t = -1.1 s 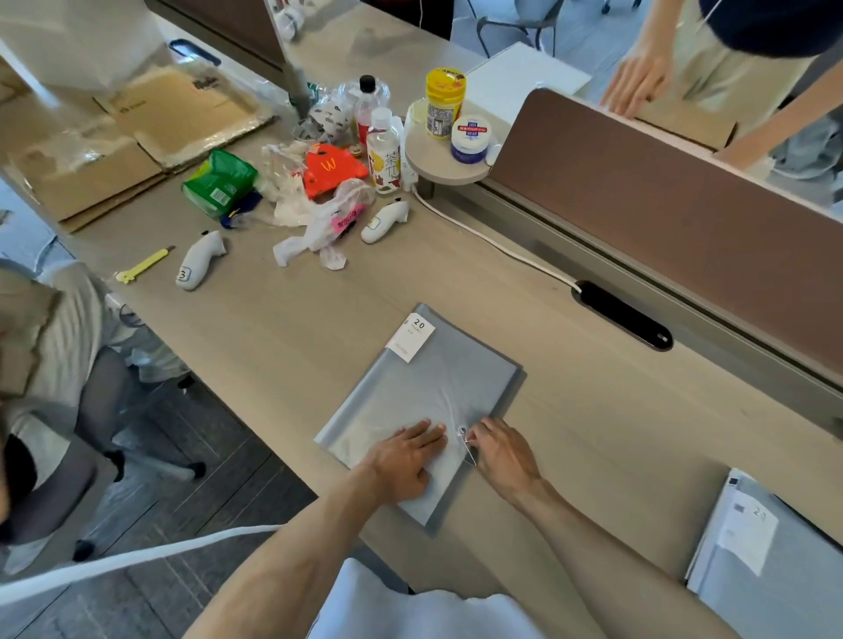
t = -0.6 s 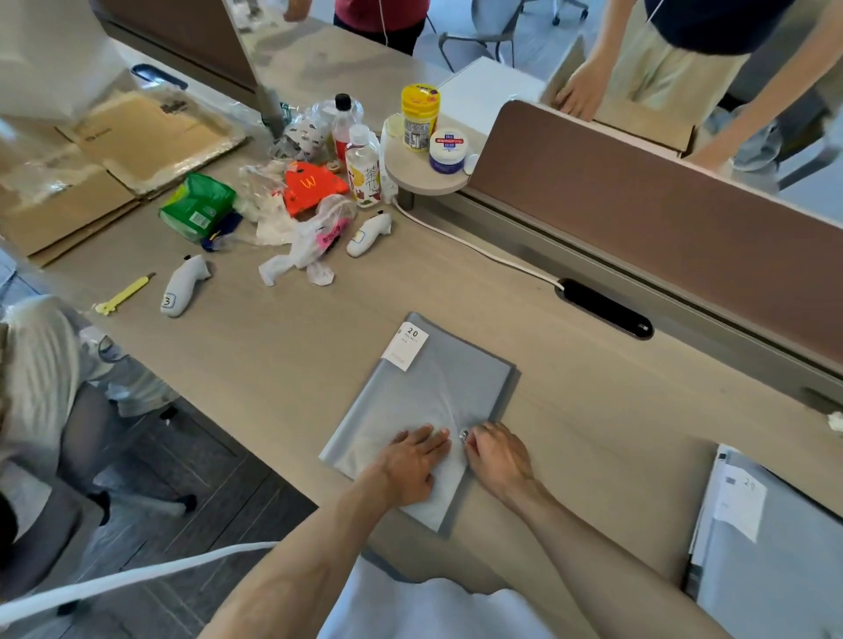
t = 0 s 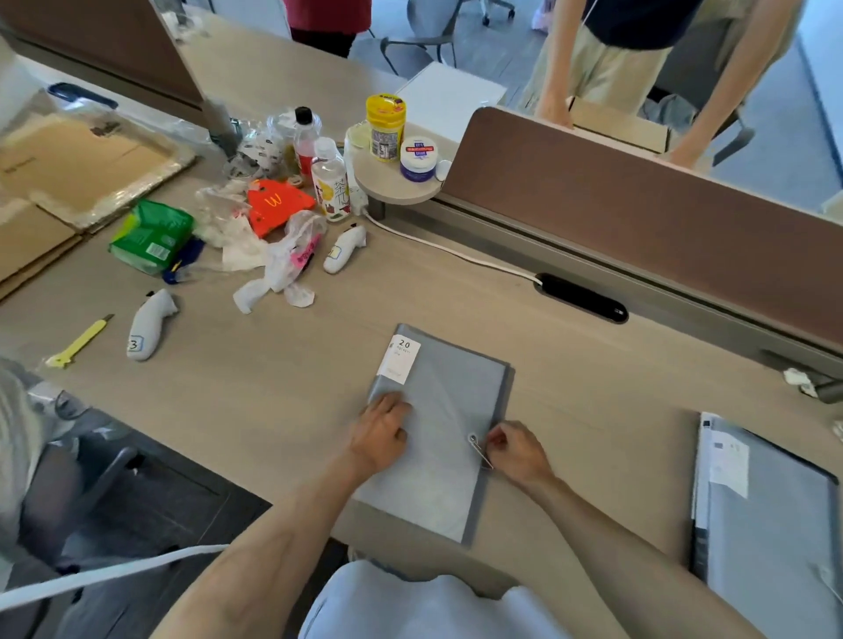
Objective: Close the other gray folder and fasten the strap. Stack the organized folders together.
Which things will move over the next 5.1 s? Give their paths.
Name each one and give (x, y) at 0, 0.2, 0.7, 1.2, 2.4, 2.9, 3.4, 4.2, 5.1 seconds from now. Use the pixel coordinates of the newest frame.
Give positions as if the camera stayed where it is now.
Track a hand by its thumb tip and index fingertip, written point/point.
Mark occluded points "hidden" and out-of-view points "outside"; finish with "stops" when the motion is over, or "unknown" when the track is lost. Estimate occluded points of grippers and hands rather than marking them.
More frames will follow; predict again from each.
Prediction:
gray folder labeled 20: (437, 428) (432, 427) (463, 433) (663, 449) (803, 575) (762, 524) (737, 418) (696, 448) (793, 486)
stack of gray and black folders: (768, 534) (768, 534) (768, 534) (768, 534) (768, 534) (738, 522) (746, 391) (712, 420) (772, 481)
left hand: (397, 427)/(406, 415) (380, 418)/(375, 382) (439, 402)/(440, 388) (649, 411)/(630, 399) (811, 526)/(780, 506) (766, 497)/(732, 467) (702, 415)/(684, 363) (653, 441)/(634, 359) (766, 481)/(718, 409)
right hand: (480, 442)/(488, 446) (490, 444)/(494, 434) (519, 438)/(523, 439) (740, 466)/(734, 451) (841, 558)/(831, 562) (831, 506)/(818, 503) (818, 431)/(828, 415) (749, 473)/(807, 465) (840, 521)/outside

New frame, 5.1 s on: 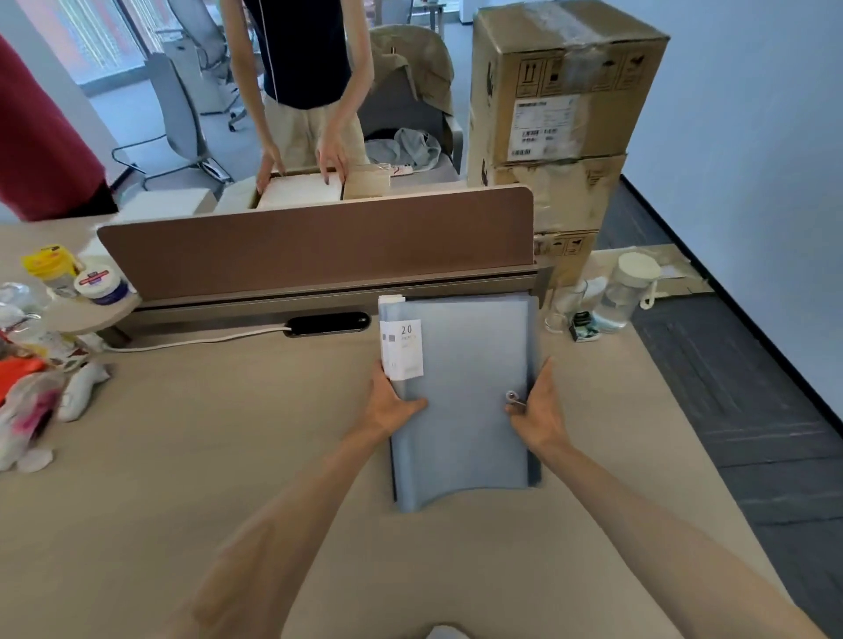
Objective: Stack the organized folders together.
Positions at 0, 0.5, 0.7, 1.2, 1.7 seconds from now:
gray folder labeled 20: (461, 395) (498, 387) (500, 376) (506, 371) (506, 370)
stack of gray and black folders: (464, 398) (497, 393) (498, 384) (505, 381) (505, 379)
left hand: (430, 405)/(394, 366) (470, 378)/(435, 357) (477, 363)/(439, 347) (484, 358)/(451, 351) (481, 351)/(443, 340)
right hand: (504, 402)/(547, 354) (536, 391)/(565, 352) (541, 376)/(557, 350) (543, 373)/(557, 357) (547, 368)/(557, 360)

